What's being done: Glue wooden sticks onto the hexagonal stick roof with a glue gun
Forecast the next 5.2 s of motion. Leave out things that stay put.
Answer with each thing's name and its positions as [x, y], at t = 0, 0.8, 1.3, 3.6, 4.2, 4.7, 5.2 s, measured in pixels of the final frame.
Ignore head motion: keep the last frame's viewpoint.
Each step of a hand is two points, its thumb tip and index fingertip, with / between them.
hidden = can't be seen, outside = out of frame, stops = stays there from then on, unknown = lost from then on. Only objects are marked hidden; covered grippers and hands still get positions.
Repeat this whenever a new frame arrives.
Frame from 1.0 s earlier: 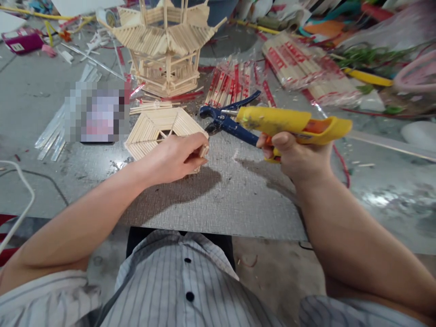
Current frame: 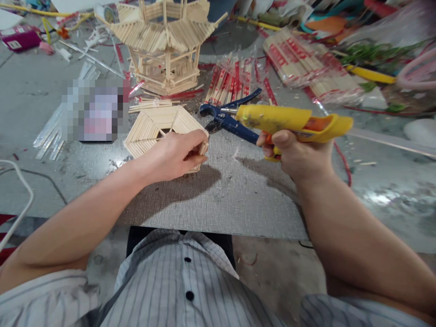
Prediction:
yellow hot glue gun: [291, 124] [269, 135] [250, 148] hidden [248, 148] [245, 148] [243, 149]
short wooden stick bundle: [204, 148] [204, 148] [203, 145] [200, 148] [202, 151] [200, 155] [200, 157]
left hand: [200, 157]/[199, 155] [205, 160]/[200, 152] [211, 150]/[202, 150] [200, 150]/[197, 152] [198, 151]/[205, 152] [195, 156]/[200, 155] [192, 160]/[201, 158]
right hand: [271, 134]/[267, 143] [264, 140]/[257, 150] [254, 151]/[250, 166] unknown

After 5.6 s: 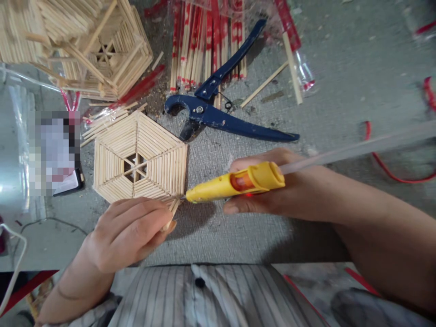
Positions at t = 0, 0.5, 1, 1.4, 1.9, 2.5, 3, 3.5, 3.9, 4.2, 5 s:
yellow hot glue gun: [236, 183] [243, 216] [239, 233] [235, 231] [230, 229] [233, 228] [234, 229] [233, 230] [234, 229] [235, 231] [237, 233]
left hand: [169, 219]/[171, 219] [167, 218]/[171, 223] [171, 213]/[168, 209] [170, 217]/[169, 214] [170, 217]/[170, 212] [172, 217]/[169, 209] [175, 220]/[174, 213] [176, 216]/[184, 197] [179, 217]/[182, 206] [177, 215]/[179, 208] [179, 217]/[178, 210]
right hand: [220, 213]/[245, 199] [230, 240]/[244, 215] [217, 246]/[234, 221] [215, 251]/[233, 221] [214, 251]/[232, 221] [215, 249]/[234, 219] [214, 248]/[232, 218] [215, 254]/[232, 219] [217, 256]/[232, 216] stops

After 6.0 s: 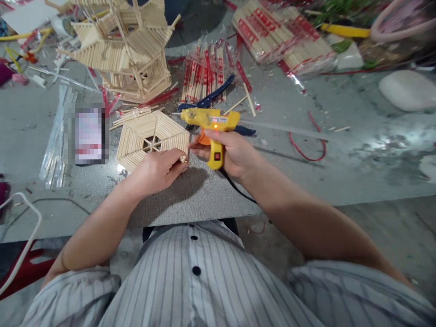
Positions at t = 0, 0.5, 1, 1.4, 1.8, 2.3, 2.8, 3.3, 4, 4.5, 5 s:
yellow hot glue gun: [212, 125] [203, 128] [196, 132] [196, 132] [196, 132] [197, 132] [197, 132] [197, 132] [197, 132] [213, 122] [235, 198]
right hand: [201, 130]/[202, 133] [191, 135]/[192, 137] [183, 139]/[186, 142] [183, 140]/[187, 142] [184, 140]/[187, 143] [184, 141]/[187, 142] [185, 141]/[187, 142] [185, 141]/[187, 141] [186, 142]/[186, 141] [200, 132]/[200, 133] [225, 205]/[229, 197]

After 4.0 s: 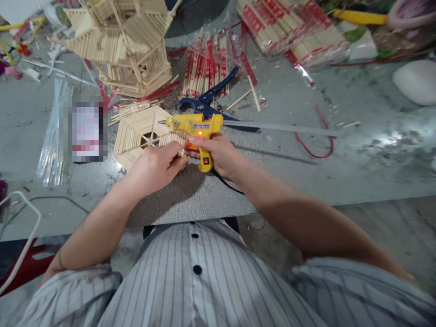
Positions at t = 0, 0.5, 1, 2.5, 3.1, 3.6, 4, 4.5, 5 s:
yellow hot glue gun: [198, 128] [215, 117] [237, 197] [207, 193] [208, 193] [242, 166] [241, 147] [213, 120] [199, 114]
short wooden stick bundle: [183, 153] [182, 151] [183, 153] [183, 154] [182, 154] [181, 153] [174, 164] [174, 154] [182, 152]
left hand: [182, 158]/[180, 160] [182, 157]/[174, 164] [183, 158]/[178, 162] [183, 158]/[178, 164] [183, 158]/[177, 164] [183, 159]/[180, 161] [183, 158]/[180, 141] [179, 157]/[183, 149] [177, 161]/[182, 149]
right hand: [187, 138]/[187, 138] [202, 128]/[202, 129] [227, 204]/[231, 196] [216, 192]/[213, 194] [217, 192]/[216, 194] [220, 177]/[227, 180] [237, 149]/[230, 168] [205, 118]/[218, 145] [196, 105]/[216, 138]

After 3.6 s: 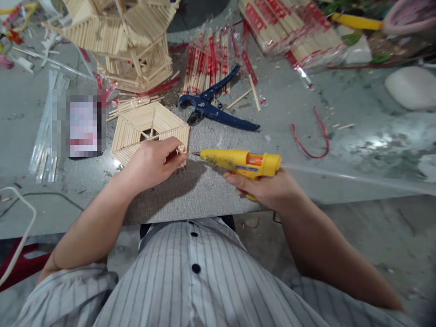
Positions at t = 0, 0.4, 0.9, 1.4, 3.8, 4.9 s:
yellow hot glue gun: [242, 164] [243, 144] [215, 117] [201, 111] [228, 131] [224, 160]
short wooden stick bundle: [182, 150] [175, 161] [175, 151] [183, 151] [186, 149] [182, 150]
left hand: [184, 156]/[180, 158] [185, 155]/[181, 137] [180, 154]/[184, 146] [178, 158]/[183, 146] [182, 159]/[185, 148] [184, 150]/[189, 135]
right hand: [220, 175]/[226, 179] [240, 147]/[231, 166] [208, 114]/[219, 142] [199, 101]/[217, 135] [227, 125]/[229, 138] [218, 153]/[217, 173]

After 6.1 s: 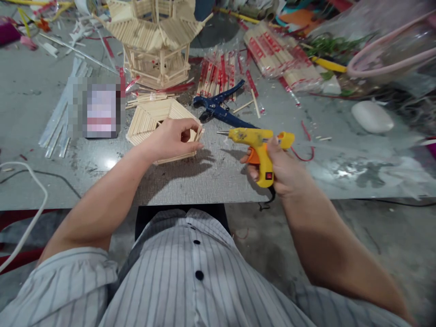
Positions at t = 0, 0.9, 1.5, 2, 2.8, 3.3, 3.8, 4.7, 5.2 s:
yellow hot glue gun: [260, 143] [264, 163] [232, 181] [221, 149] [204, 98] [204, 99] [205, 99] [207, 96] hidden
left hand: [198, 146]/[198, 139] [198, 137]/[206, 133] [194, 133]/[203, 136] [187, 134]/[191, 136] [184, 137]/[184, 141] stops
right hand: [267, 136]/[249, 153] [260, 167]/[246, 171] [218, 190]/[228, 180] unknown

